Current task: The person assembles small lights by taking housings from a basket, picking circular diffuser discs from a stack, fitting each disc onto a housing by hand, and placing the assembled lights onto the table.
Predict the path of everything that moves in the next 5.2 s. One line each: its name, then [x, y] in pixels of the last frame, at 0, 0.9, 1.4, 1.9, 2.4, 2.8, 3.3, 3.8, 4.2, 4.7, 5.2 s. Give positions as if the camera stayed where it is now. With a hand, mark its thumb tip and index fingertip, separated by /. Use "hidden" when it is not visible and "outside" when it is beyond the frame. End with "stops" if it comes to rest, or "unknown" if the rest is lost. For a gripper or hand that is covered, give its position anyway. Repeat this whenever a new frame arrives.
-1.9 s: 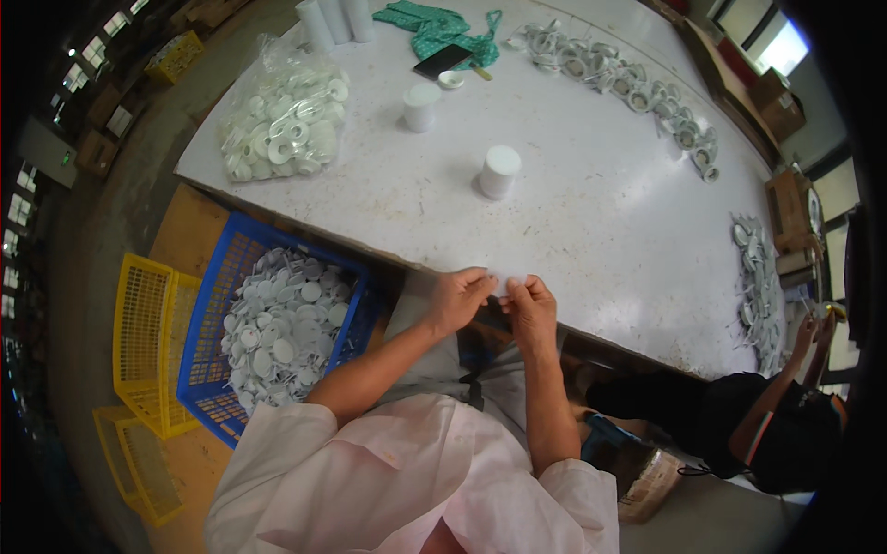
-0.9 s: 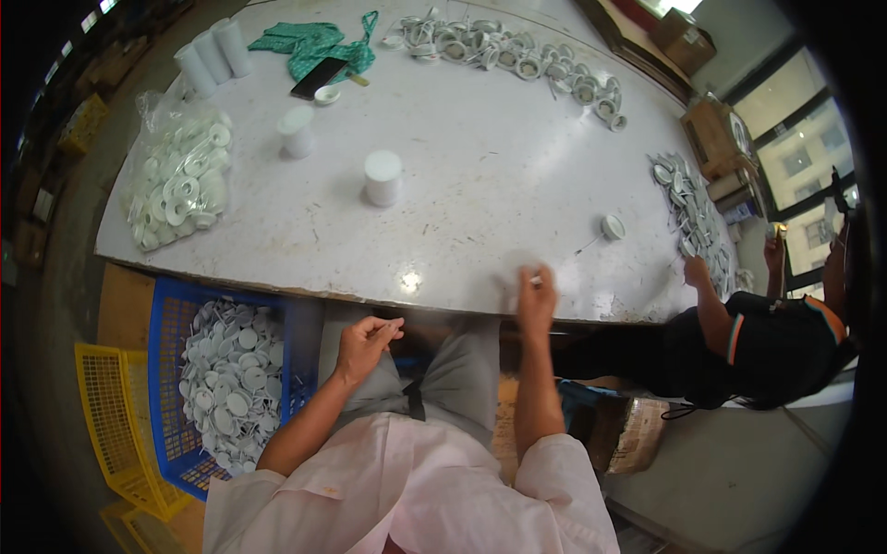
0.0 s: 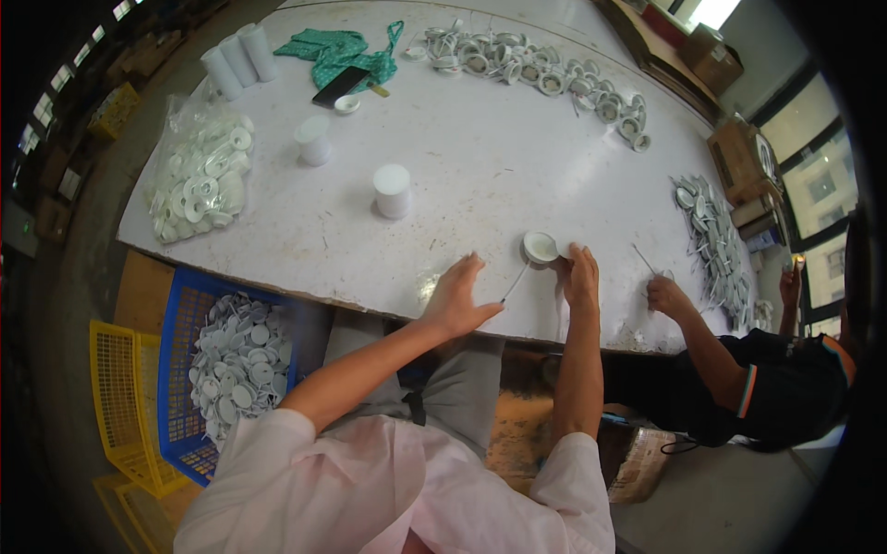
thin white diffuser disc: [567, 248] [496, 255] [417, 268] [411, 263] stops
white wired light housing: [541, 248] [449, 256] [369, 254] [284, 218] [272, 209] [272, 201] [288, 216] [380, 290] [379, 301] stops
small yellowish knife: [378, 90] [378, 90] [378, 90] [378, 90] [378, 90] [388, 88] [481, 189] [409, 300] [394, 305] [390, 304] [387, 300]
left hand: [494, 307]/[478, 265] [469, 270]/[440, 235] [396, 264]/[363, 239] [317, 226]/[285, 209] [313, 234]/[282, 214] [317, 232]/[285, 209] [323, 234]/[295, 215] [396, 314]/[376, 279] [391, 320]/[373, 289] stops
right hand: [576, 245]/[567, 245] [509, 253]/[499, 256] [433, 262]/[439, 253] [447, 240]/[456, 230] [402, 106]/[408, 96] [401, 95]/[409, 94] [496, 197]/[495, 205] [421, 319]/[415, 300] [406, 319]/[399, 306] stops

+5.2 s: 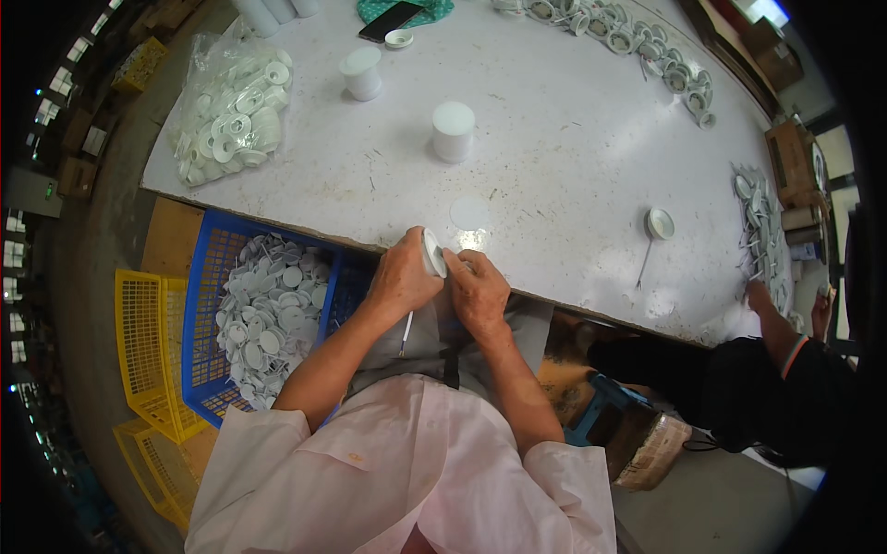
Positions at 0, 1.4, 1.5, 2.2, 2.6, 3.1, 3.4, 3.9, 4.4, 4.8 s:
thin white diffuser disc: [468, 212] hidden hidden hidden [477, 220] [458, 266] [430, 274] [420, 275] stops
white wired light housing: [432, 253] [376, 208] [374, 210] [374, 198] [378, 245] [416, 263] [423, 269] [423, 273] stops
small yellowish knife: [441, 251] [472, 37] [467, 31] [453, 27] stops
left hand: [438, 269]/[422, 234] [391, 220]/[359, 189] [392, 220]/[360, 189] [394, 211]/[363, 180] [402, 261]/[366, 224] [433, 301]/[417, 237] [436, 289]/[422, 243] [424, 280]/[419, 249] [421, 279]/[418, 249] [424, 282]/[425, 255]
right hand: [457, 271]/[449, 252] [477, 57]/[469, 37] [473, 43]/[465, 21] [472, 228]/[485, 196] [487, 221]/[491, 210] [470, 263]/[466, 253] [443, 273]/[444, 261] [432, 269]/[438, 257] [432, 273]/[448, 284] [432, 273]/[451, 282]

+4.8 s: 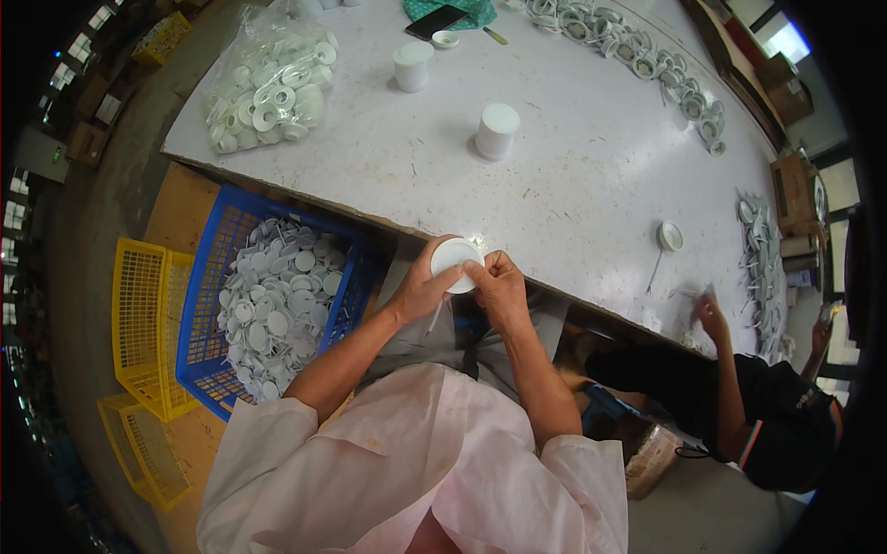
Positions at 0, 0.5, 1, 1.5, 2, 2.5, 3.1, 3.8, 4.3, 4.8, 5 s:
thin white diffuser disc: [456, 265] [456, 266] [454, 270] [457, 270] [458, 277] [433, 267] hidden hidden hidden hidden hidden
white wired light housing: [456, 265] [456, 266] [454, 270] [457, 270] [458, 277] [433, 267] hidden hidden hidden hidden hidden
white wired light housing: hidden [673, 260] [673, 260] [673, 260] [673, 260] [673, 260] [678, 269] [454, 222] [398, 246] [402, 253] [418, 249]
thin white diffuser disc: hidden hidden hidden hidden hidden hidden hidden hidden [506, 122] [533, 142] [538, 171]
left hand: [459, 267]/[460, 242] [462, 281]/[458, 244] [457, 284]/[455, 250] [461, 275]/[456, 246] [467, 292]/[459, 251] [435, 273]/[433, 246] [244, 307]/[237, 303] [490, 261]/[469, 203] [441, 281]/[421, 239] [441, 283]/[421, 243] [450, 281]/[431, 235]
right hand: [467, 259]/[484, 270] [467, 267]/[482, 277] [467, 275]/[480, 283] [472, 270]/[483, 279] [468, 280]/[479, 286] [482, 277]/[485, 280] [664, 284]/[665, 289] [474, 270]/[474, 270] [518, 118]/[525, 137] [545, 141]/[539, 150] [544, 176]/[544, 183]

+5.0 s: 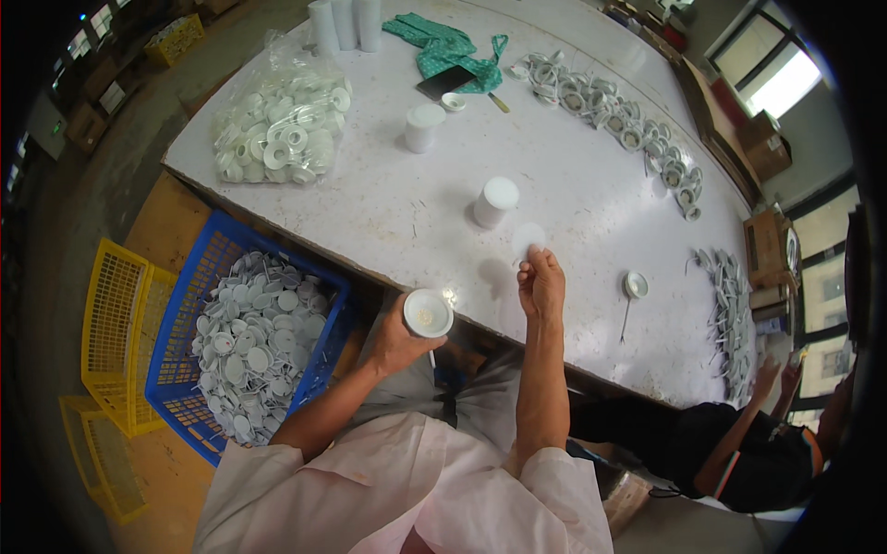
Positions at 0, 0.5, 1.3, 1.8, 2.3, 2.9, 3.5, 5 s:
white wired light housing: [427, 313] [468, 318] [473, 328] [387, 318] hidden hidden hidden hidden
white wired light housing: [635, 285] [635, 285] [635, 285] [635, 285] [619, 285] [441, 291] [413, 319] [451, 309]
thin white diffuser disc: [529, 242] [472, 316] [459, 323] [372, 316] hidden hidden hidden hidden
thin white diffuser disc: hidden hidden hidden hidden hidden [500, 193] [502, 194] [455, 314]
left hand: [443, 339]/[427, 295] [465, 341]/[458, 287] [457, 333]/[457, 300] [371, 314]/[373, 297] [221, 349]/[209, 345] [459, 322]/[435, 268] [429, 345]/[408, 298] [456, 321]/[448, 285]
right hand: [534, 247]/[534, 254] [482, 311]/[476, 310] [466, 319]/[478, 324] [552, 299]/[558, 297] [618, 309]/[620, 312] [451, 322]/[447, 319] [516, 199]/[516, 214] [464, 309]/[464, 304]

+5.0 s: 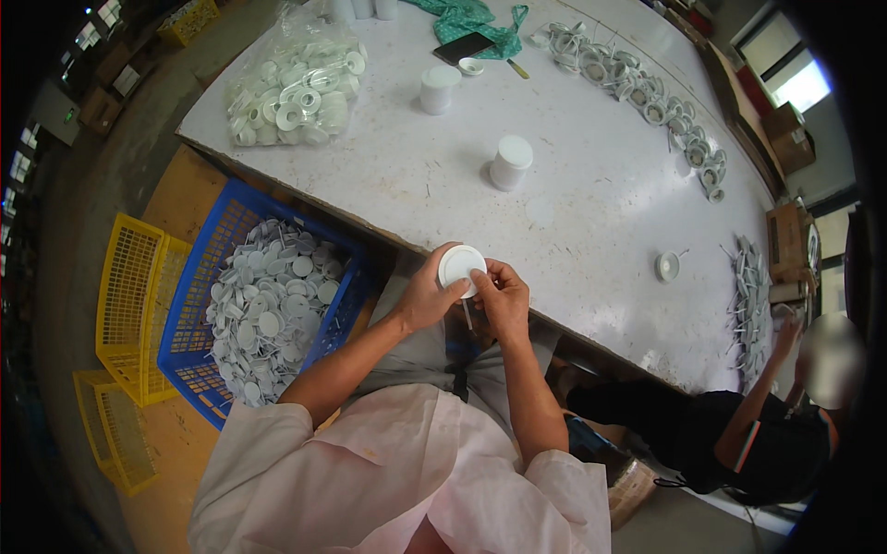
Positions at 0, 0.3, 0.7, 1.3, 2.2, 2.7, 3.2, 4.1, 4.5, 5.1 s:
white wired light housing: [462, 270] [461, 272] [459, 277] [295, 281] hidden hidden hidden hidden hidden hidden
thin white diffuser disc: [464, 273] [461, 272] [459, 278] [294, 282] hidden hidden hidden hidden hidden hidden
white wired light housing: [668, 266] [668, 266] [668, 266] [668, 266] [485, 309] [421, 340] [422, 316] [452, 282] stops
thin white diffuser disc: [539, 211] [539, 211] [539, 211] [539, 211] [539, 211] [539, 211] [538, 210] [517, 257] [464, 285] [458, 282]
left hand: [466, 283]/[459, 246] [460, 281]/[457, 248] [457, 287]/[458, 255] [282, 276]/[287, 268] [470, 319]/[491, 265] [405, 361]/[431, 332] [413, 335]/[428, 305] [437, 286]/[453, 275] [457, 285]/[465, 277] [455, 284]/[461, 275]
right hand: [476, 272]/[476, 267] [472, 271]/[478, 267] [469, 276]/[483, 282] [637, 255]/[665, 254] [499, 333]/[491, 284] [489, 297]/[491, 260] [532, 219]/[554, 205] [525, 271]/[520, 258] [472, 312]/[473, 288] [466, 312]/[465, 286]

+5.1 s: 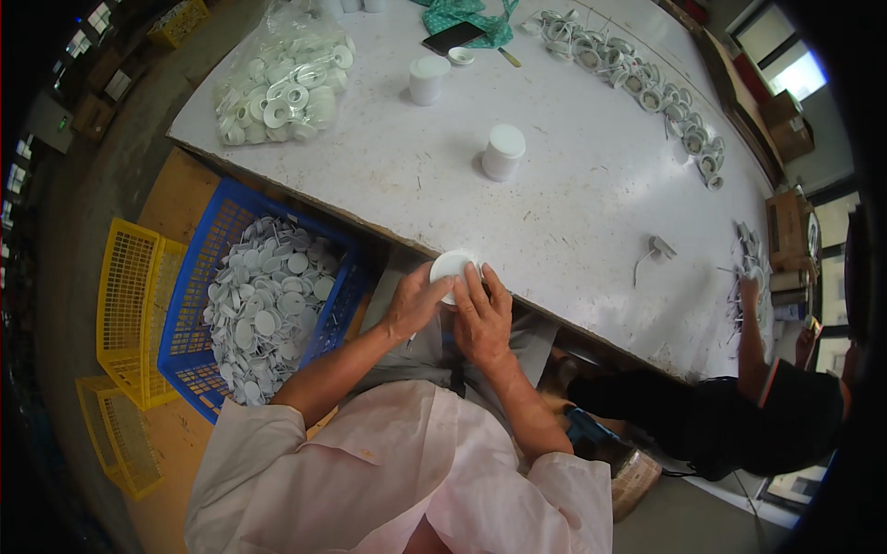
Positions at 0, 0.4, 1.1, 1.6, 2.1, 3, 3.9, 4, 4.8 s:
white wired light housing: [452, 276] [459, 285] [452, 287] [246, 297] hidden hidden hidden hidden hidden
thin white diffuser disc: [452, 276] [459, 285] [452, 287] [246, 297] hidden hidden hidden hidden hidden
white wired light housing: [661, 248] [661, 248] [661, 248] [665, 250] [543, 210] [357, 199] [387, 218] [389, 222] [465, 304]
thin white diffuser disc: hidden hidden hidden hidden [508, 140] [508, 140] [542, 182] [541, 185] [469, 290]
left hand: [449, 277]/[455, 269] [452, 286]/[454, 272] [447, 281]/[449, 278] [235, 294]/[245, 294] [440, 293]/[433, 241] [424, 237]/[392, 197] [420, 272]/[401, 224] [421, 274]/[403, 226] [473, 299]/[470, 263]
right hand: [461, 306]/[459, 280] [473, 283]/[480, 275] [470, 286]/[483, 290] [644, 262]/[650, 270] [535, 263]/[538, 268] [530, 181]/[544, 178] [558, 192]/[552, 201] [557, 196]/[550, 203] [485, 320]/[480, 294]

